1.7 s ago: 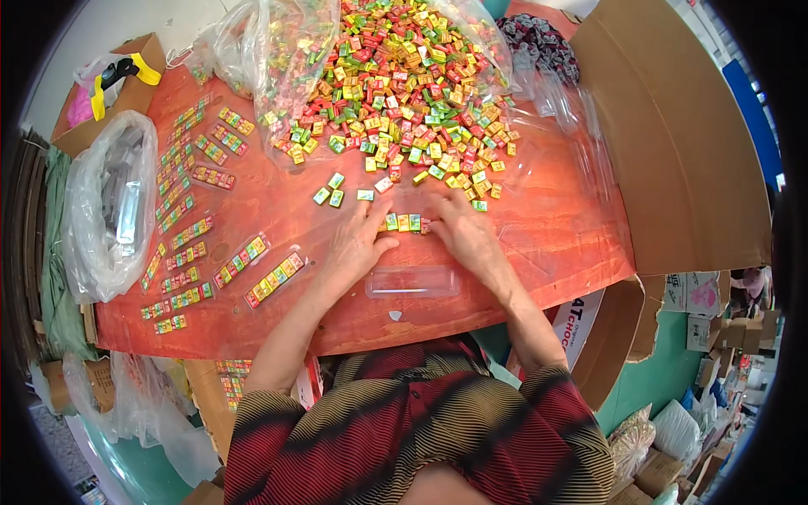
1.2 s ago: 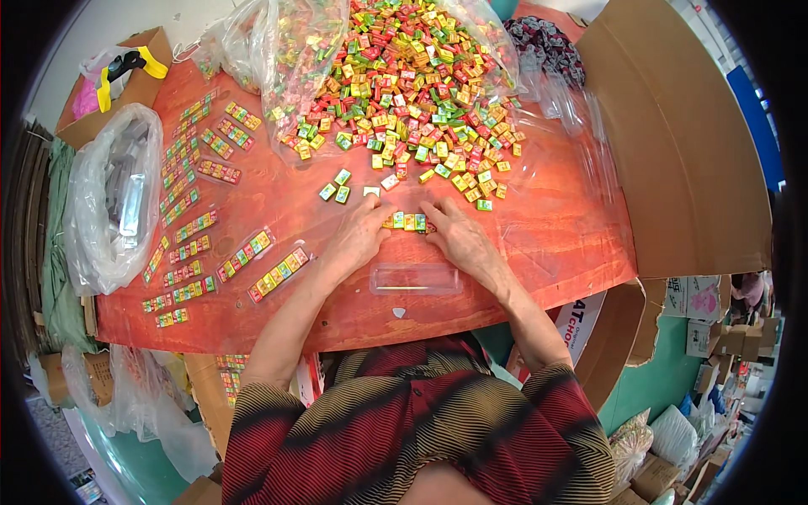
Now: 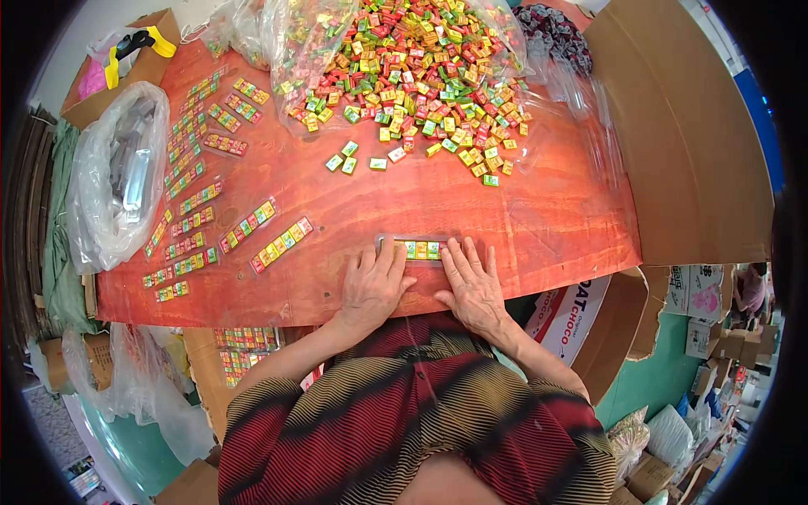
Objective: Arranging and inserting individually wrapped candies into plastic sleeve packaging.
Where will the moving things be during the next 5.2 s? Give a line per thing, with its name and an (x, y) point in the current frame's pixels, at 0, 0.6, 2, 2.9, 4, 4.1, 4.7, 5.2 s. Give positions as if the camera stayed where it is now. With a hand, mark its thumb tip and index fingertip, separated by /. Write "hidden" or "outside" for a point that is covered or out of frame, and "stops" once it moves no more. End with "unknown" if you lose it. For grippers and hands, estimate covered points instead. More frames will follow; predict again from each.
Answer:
row of wrapped candies: (417, 250) (319, 288) (274, 196) (262, 198) stops
clear plastic sleeve: (417, 247) (326, 285) (276, 199) (263, 200) stops
clear plastic sleeve: hidden hidden hidden (434, 234) (361, 225) (362, 225) (349, 232) (339, 238)
clear plastic sleeve: hidden hidden hidden (530, 186) (473, 239) stops
clear plastic sleeve: hidden hidden hidden hidden (627, 163) (629, 165) (624, 215) (600, 205)
left hand: (413, 284)/(404, 251) (380, 284)/(350, 248) (269, 206)/(254, 177) (427, 267)/(429, 237) (349, 240)/(356, 216) (348, 241)/(354, 216) (334, 233)/(339, 214) (352, 264)/(344, 243)
right hand: (440, 297)/(447, 253) (374, 312)/(362, 258) (337, 220)/(326, 201) (536, 190)/(529, 172) (592, 170)/(609, 169) (598, 173)/(613, 170) (579, 215)/(577, 208) (564, 200)/(571, 182)

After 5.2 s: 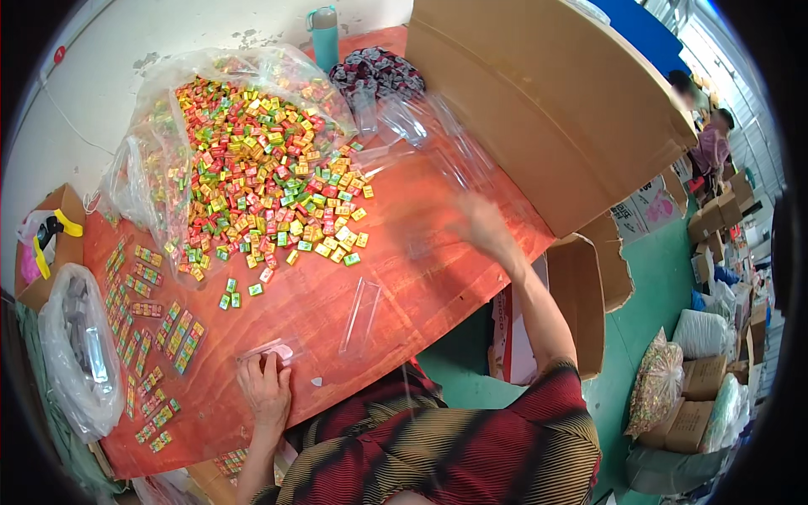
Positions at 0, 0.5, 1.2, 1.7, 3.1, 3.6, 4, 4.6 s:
clear plastic sleeve: (268, 355) (277, 356) (276, 354) (275, 354) (276, 342) (303, 354) (305, 361) (305, 361)
clear plastic sleeve: (361, 317) (361, 317) (361, 317) (368, 305) (343, 340) (326, 331) hidden hidden
left hand: (288, 372)/(273, 358) (288, 373)/(276, 357) (287, 369)/(277, 358) (382, 351)/(370, 324) (329, 357)/(309, 322) (308, 356)/(288, 335) (268, 296)/(260, 280) (243, 228)/(237, 214)
right hand: (450, 227)/(451, 206) (454, 225)/(449, 214) (448, 226)/(443, 223) (407, 193)/(413, 173) (386, 332)/(365, 312) (355, 323)/(333, 313) (296, 273)/(279, 266) (267, 177)/(255, 161)

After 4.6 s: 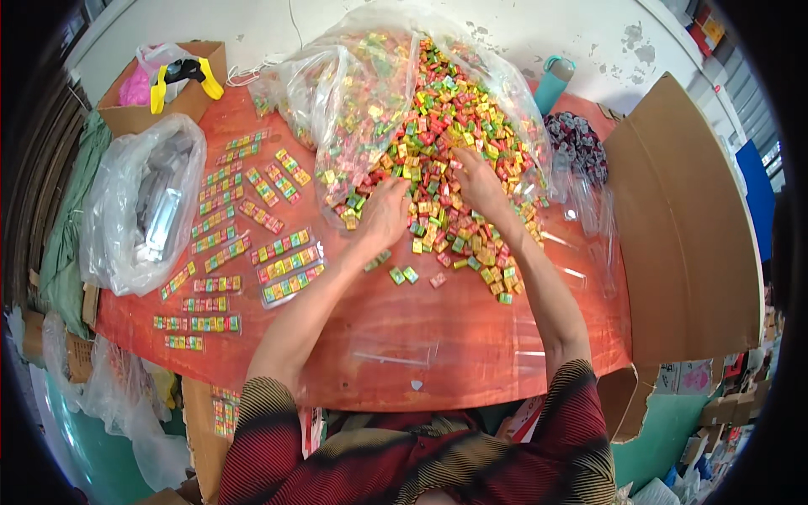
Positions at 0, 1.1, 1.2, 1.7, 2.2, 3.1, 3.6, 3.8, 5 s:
left hand: (409, 201)/(408, 183) (404, 256)/(420, 222) (405, 277)/(412, 245) (393, 334)/(394, 312) (377, 288)/(375, 273) (403, 300)/(400, 276) (402, 310)/(407, 291) (409, 308)/(411, 285) (418, 307)/(419, 280)
right hand: (458, 172)/(454, 150) (443, 248)/(434, 227) (437, 281)/(433, 260) (435, 323)/(423, 305) (417, 294)/(402, 272) (442, 277)/(435, 262) (423, 309)/(422, 292) (428, 293)/(434, 280) (430, 306)/(428, 280)

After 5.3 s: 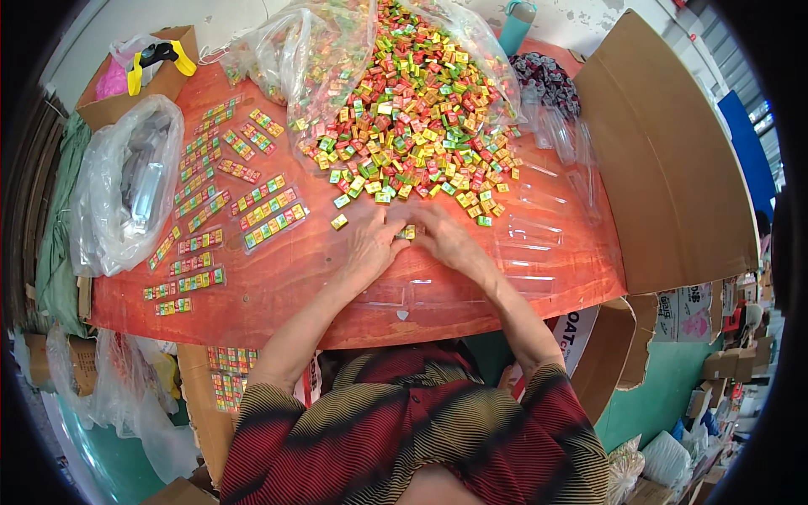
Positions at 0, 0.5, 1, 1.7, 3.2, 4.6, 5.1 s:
row of wrapped candies: (405, 232) (409, 232) (411, 232) (404, 232) (387, 232) (402, 235) (374, 291)
left hand: (408, 247)/(406, 224) (408, 245)/(408, 225) (409, 245)/(408, 227) (403, 244)/(403, 226) (383, 244)/(381, 224) (392, 247)/(396, 228) (365, 300)/(367, 280)
right hand: (418, 236)/(416, 210) (442, 224)/(447, 216) (425, 196)/(429, 191) (446, 235)/(451, 219) (398, 248)/(392, 226) (419, 245)/(413, 224) (399, 307)/(391, 287)

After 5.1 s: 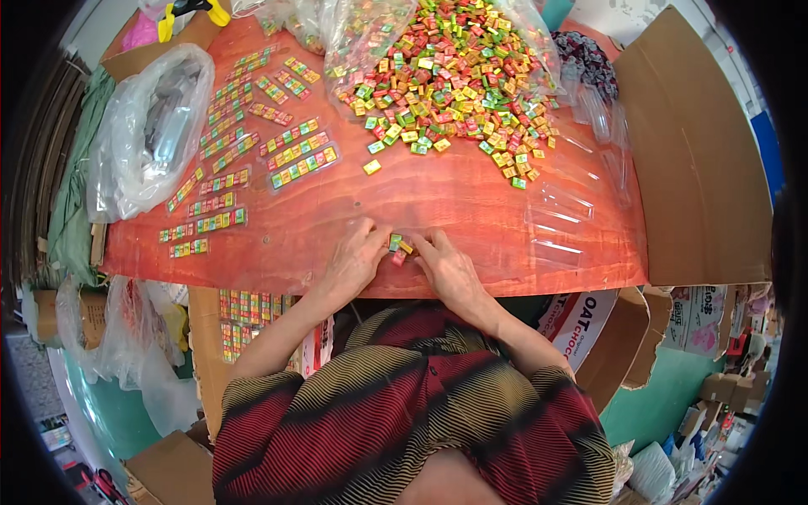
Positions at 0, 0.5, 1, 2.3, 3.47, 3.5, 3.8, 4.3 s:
clear plastic sleeve: (389, 247) (388, 241) (382, 237) (367, 238) (387, 231) (387, 231) (386, 233) (382, 235)
clear plastic sleeve: (479, 251) (479, 251) (479, 251) (479, 251) (479, 251) (479, 251) (479, 251) (443, 241)
row of wrapped candies: (398, 245) (398, 243) (391, 237) (364, 238) (389, 233) stops
left hand: (387, 254)/(391, 234) (387, 256)/(393, 232) (385, 249)/(381, 224) (368, 258)/(347, 200) (378, 251)/(379, 221) stops
right hand: (421, 264)/(416, 242) (427, 249)/(423, 228) (424, 248)/(413, 235) (363, 248)/(360, 229) (411, 241)/(417, 233) (409, 240)/(416, 233) (416, 237)/(420, 229) (431, 246)/(435, 234)

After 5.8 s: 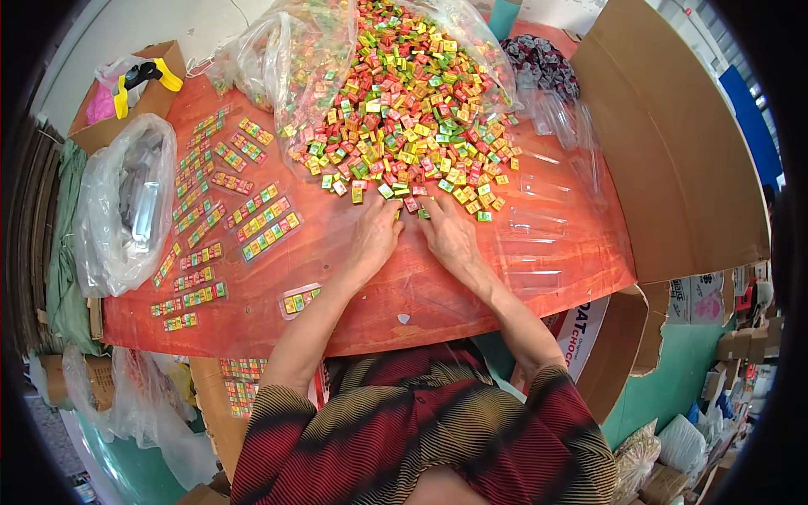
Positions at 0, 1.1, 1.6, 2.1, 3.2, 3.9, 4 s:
green wrapped candy: (423, 215) (399, 218) (399, 218) (400, 217) (428, 229) stops
left hand: (401, 228)/(400, 205) (392, 230)/(377, 221) (407, 234)/(396, 208) (406, 234)/(403, 207) (422, 242)/(427, 219) (419, 242)/(420, 223) (420, 241)/(420, 221)
right hand: (424, 220)/(426, 201) (412, 224)/(410, 217) (422, 209)/(418, 194) (442, 214)/(439, 192) (447, 224)/(454, 218) (458, 231)/(463, 232) (454, 232)/(459, 233)

